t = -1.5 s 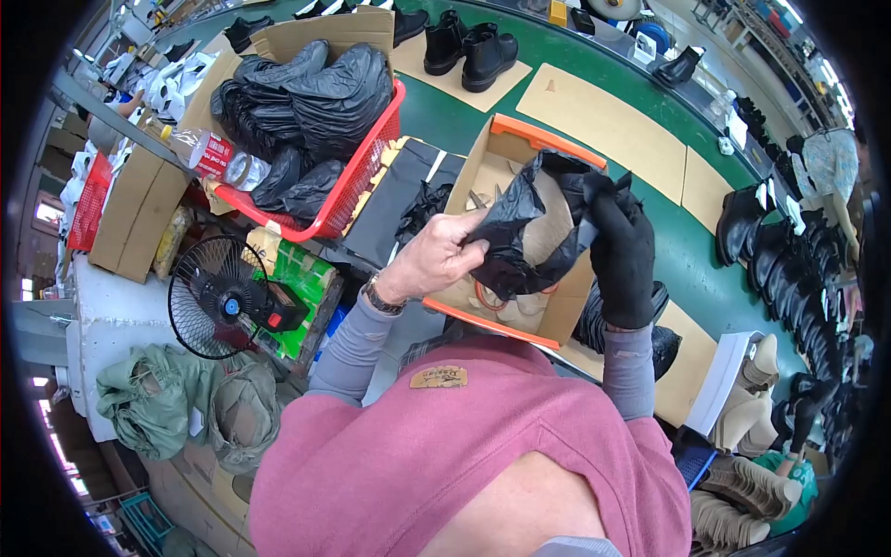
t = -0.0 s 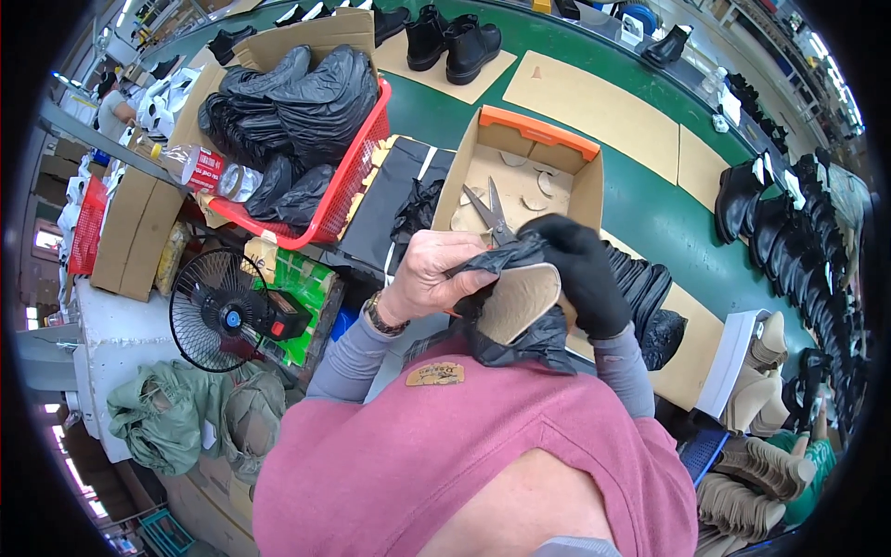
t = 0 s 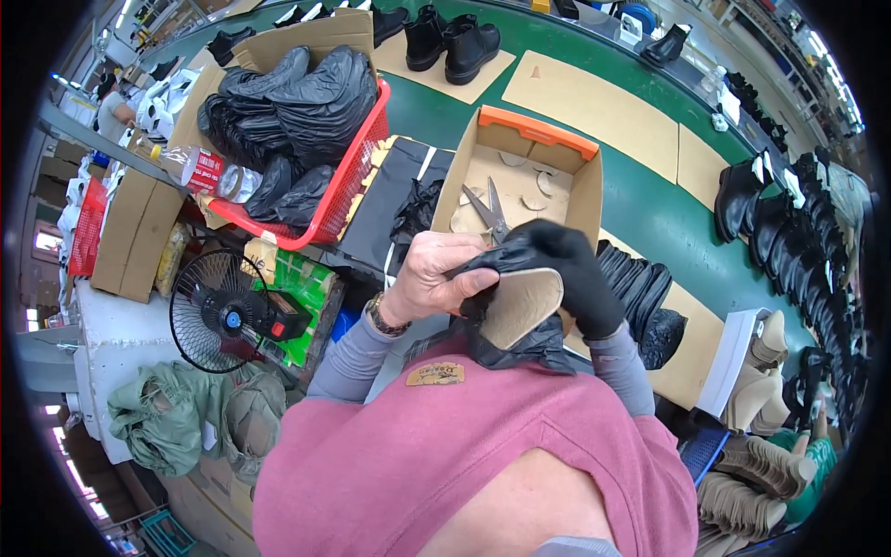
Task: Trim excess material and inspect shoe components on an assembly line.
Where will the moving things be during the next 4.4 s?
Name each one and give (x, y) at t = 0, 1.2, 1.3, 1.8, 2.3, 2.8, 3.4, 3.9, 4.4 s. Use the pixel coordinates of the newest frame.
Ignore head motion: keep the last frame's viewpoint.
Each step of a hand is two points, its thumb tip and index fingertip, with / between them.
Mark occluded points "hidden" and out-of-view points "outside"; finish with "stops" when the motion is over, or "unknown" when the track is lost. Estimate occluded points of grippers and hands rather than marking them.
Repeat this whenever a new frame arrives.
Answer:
tan shoe insert in black plastic wrap: (519, 304) (445, 226) (447, 224) (444, 221) (463, 207) (465, 203) (477, 230) stops
orange-handled scissors: (498, 227) (501, 247) (503, 245) (521, 226) (598, 247) (591, 272) (562, 265) stops
left hand: (497, 280)/(489, 270) (432, 215)/(428, 175) (433, 213)/(432, 177) (429, 206)/(431, 175) (442, 195)/(443, 164) (440, 187)/(447, 159) (457, 215)/(466, 189) stops
right hand: (515, 261)/(508, 241) (512, 273)/(513, 258) (517, 267)/(520, 256) (521, 270)/(511, 242) (564, 293)/(605, 263) (605, 317)/(593, 324) (573, 321)/(574, 299) (548, 327)/(569, 289) (552, 319)/(571, 307)

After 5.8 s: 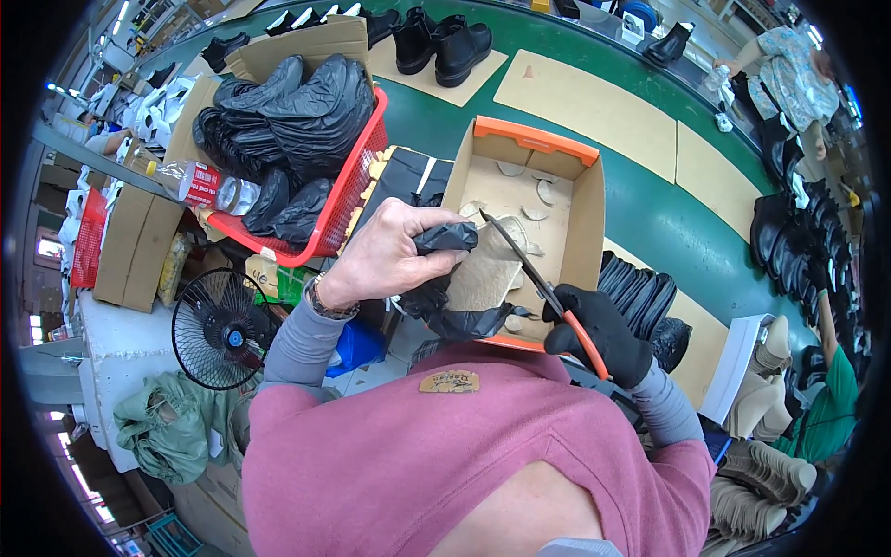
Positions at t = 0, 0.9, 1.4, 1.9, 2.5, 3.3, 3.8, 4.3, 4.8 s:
tan shoe insert in black plastic wrap: (473, 276) (479, 284) (478, 277) (519, 228) (545, 247) (517, 230) (529, 215) (517, 206) (527, 216)
orange-handled scissors: (548, 295) (545, 291) (538, 277) (532, 290) (515, 279) stops
left hand: (456, 256)/(466, 231) (466, 268)/(479, 244) (472, 260)/(475, 248) (480, 226)/(499, 184) (504, 235)/(524, 199) (508, 250)/(511, 162) (485, 238)/(520, 214) (497, 227)/(485, 189) (502, 242)/(510, 153)
right hand: (543, 348)/(560, 320) (532, 350)/(558, 322) (531, 330)/(543, 312) (527, 269)/(531, 269) (562, 199)/(531, 200) (576, 296)/(565, 259) (548, 354)/(549, 236) (564, 245)/(571, 168) (555, 237)/(542, 190)

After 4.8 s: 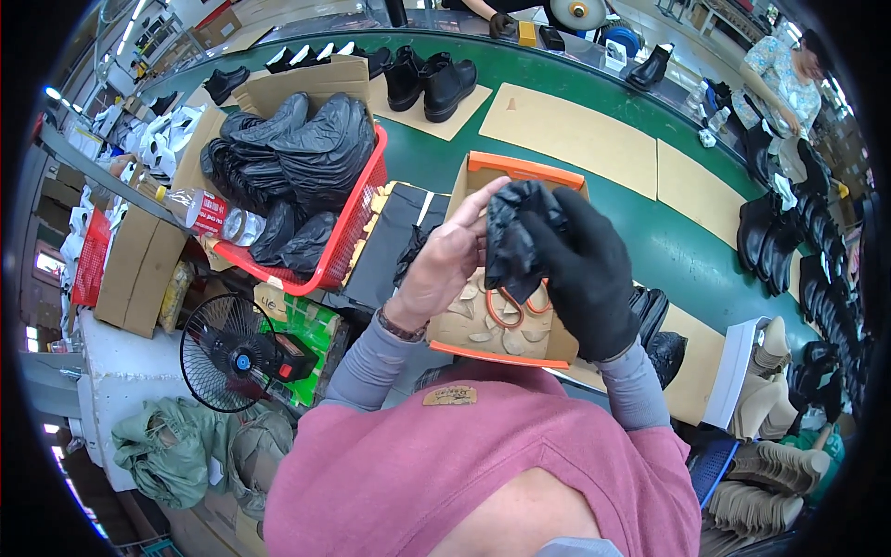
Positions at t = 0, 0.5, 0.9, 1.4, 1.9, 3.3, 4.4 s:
tan shoe insert in black plastic wrap: (518, 237) (511, 234) (526, 225) (529, 218) (500, 206) (293, 217) (274, 231)
left hand: (496, 259)/(501, 182) (519, 253)/(506, 191) (487, 241)/(475, 186) (500, 257)/(467, 172) (501, 234)/(485, 172) (291, 247)/(268, 220) (317, 266)/(301, 241)
right hand: (545, 255)/(529, 212) (535, 263)/(540, 212) (552, 272)/(541, 228) (576, 236)/(576, 200) (520, 241)/(525, 185) (533, 242)/(536, 194) (529, 261)/(528, 223)

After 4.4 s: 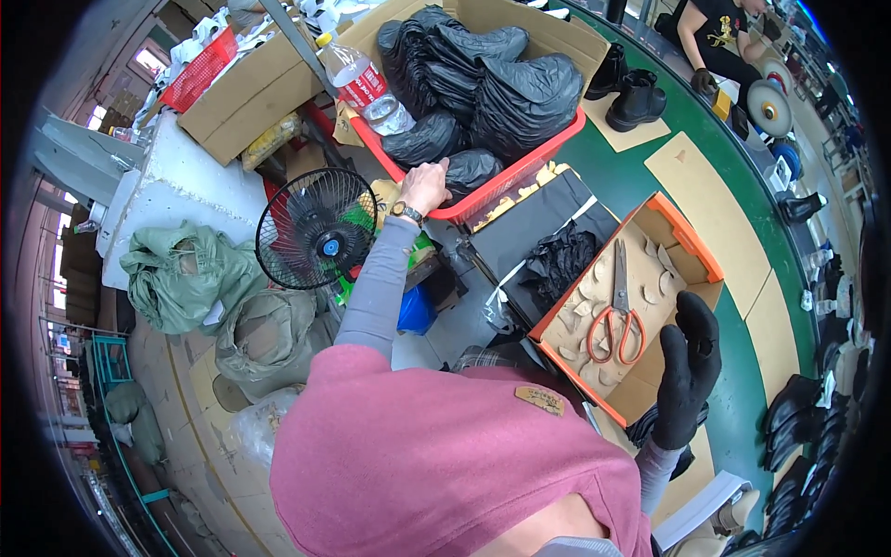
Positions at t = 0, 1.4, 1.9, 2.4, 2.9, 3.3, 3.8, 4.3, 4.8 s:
tan shoe insert in black plastic wrap: hidden (537, 502) (537, 502) (537, 502) (548, 503) (559, 510) (700, 486) (728, 342) (694, 346)
left hand: (448, 196)/(444, 164) (728, 305)/(764, 302) (716, 303)/(752, 299) (707, 309)/(746, 306) (703, 301)/(741, 300) (700, 302)/(738, 303) (686, 455)/(746, 428) (682, 335)/(710, 308) (650, 332)/(687, 307)
right hand: (672, 330)/(688, 298) (556, 520)/(551, 527) (560, 497)/(564, 504) (564, 503)/(566, 504) (550, 514)/(556, 509) (563, 522)/(566, 518) (683, 485)/(695, 466) (695, 356)/(738, 334) (687, 330)/(710, 318)

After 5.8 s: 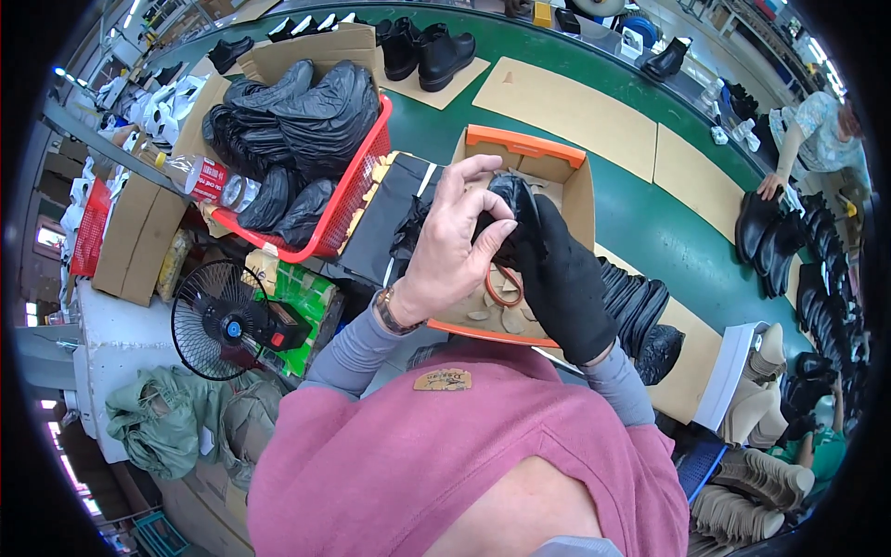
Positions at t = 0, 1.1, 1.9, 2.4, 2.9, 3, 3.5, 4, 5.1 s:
tan shoe insert in black plastic wrap: (512, 216) (522, 241) (529, 273) (535, 290) (546, 292) (544, 286) (524, 257) (507, 230) (496, 231)
left hand: (506, 225)/(503, 212) (458, 256)/(493, 214) (502, 246)/(526, 226) (496, 270)/(524, 265) (514, 290)/(554, 254) (505, 283)/(554, 249) (483, 257)/(524, 221) (481, 229)/(486, 188) (459, 242)/(481, 191)
right hand: (523, 256)/(541, 200) (589, 203)/(591, 190) (549, 253)/(554, 225) (564, 278)/(555, 233) (580, 263)/(567, 226) (576, 256)/(569, 222) (562, 240)/(566, 212) (552, 272)/(553, 253) (520, 262)/(512, 215)

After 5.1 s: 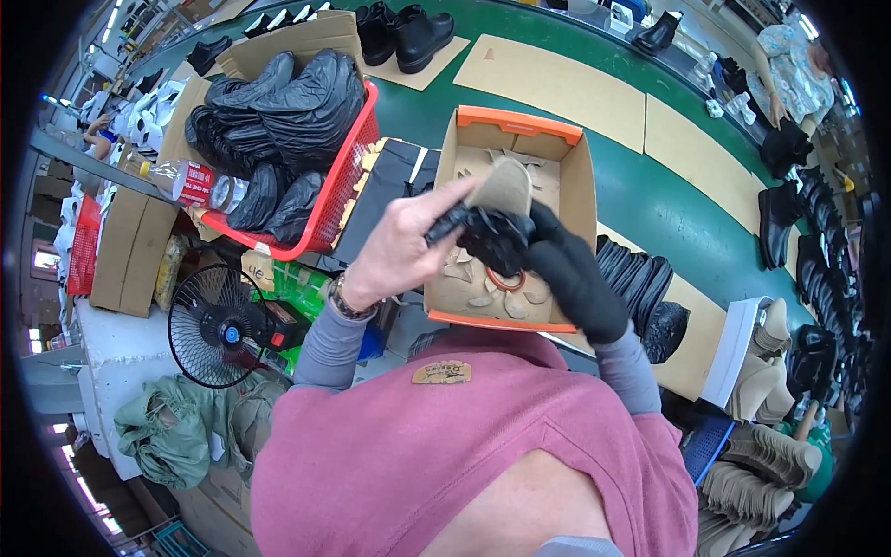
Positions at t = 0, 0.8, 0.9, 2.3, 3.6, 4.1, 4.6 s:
orange-handled scissors: (503, 262) (500, 237) (503, 223) (564, 279) (557, 281) (551, 286) (550, 282)
tan shoe insert in black plastic wrap: (496, 216) (447, 177) (442, 180) (487, 246) (479, 259) (476, 266) (478, 269)
left hand: (458, 229)/(477, 175) (412, 199)/(416, 153) (406, 199)/(413, 153) (446, 247)/(481, 207) (444, 248)/(482, 216) (443, 253)/(479, 220) (445, 258)/(484, 224)
right hand: (523, 248)/(511, 198) (529, 273)/(529, 251) (535, 286)/(532, 269) (576, 355)/(569, 300) (545, 345)/(563, 308) (538, 351)/(563, 322) (541, 353)/(549, 313)

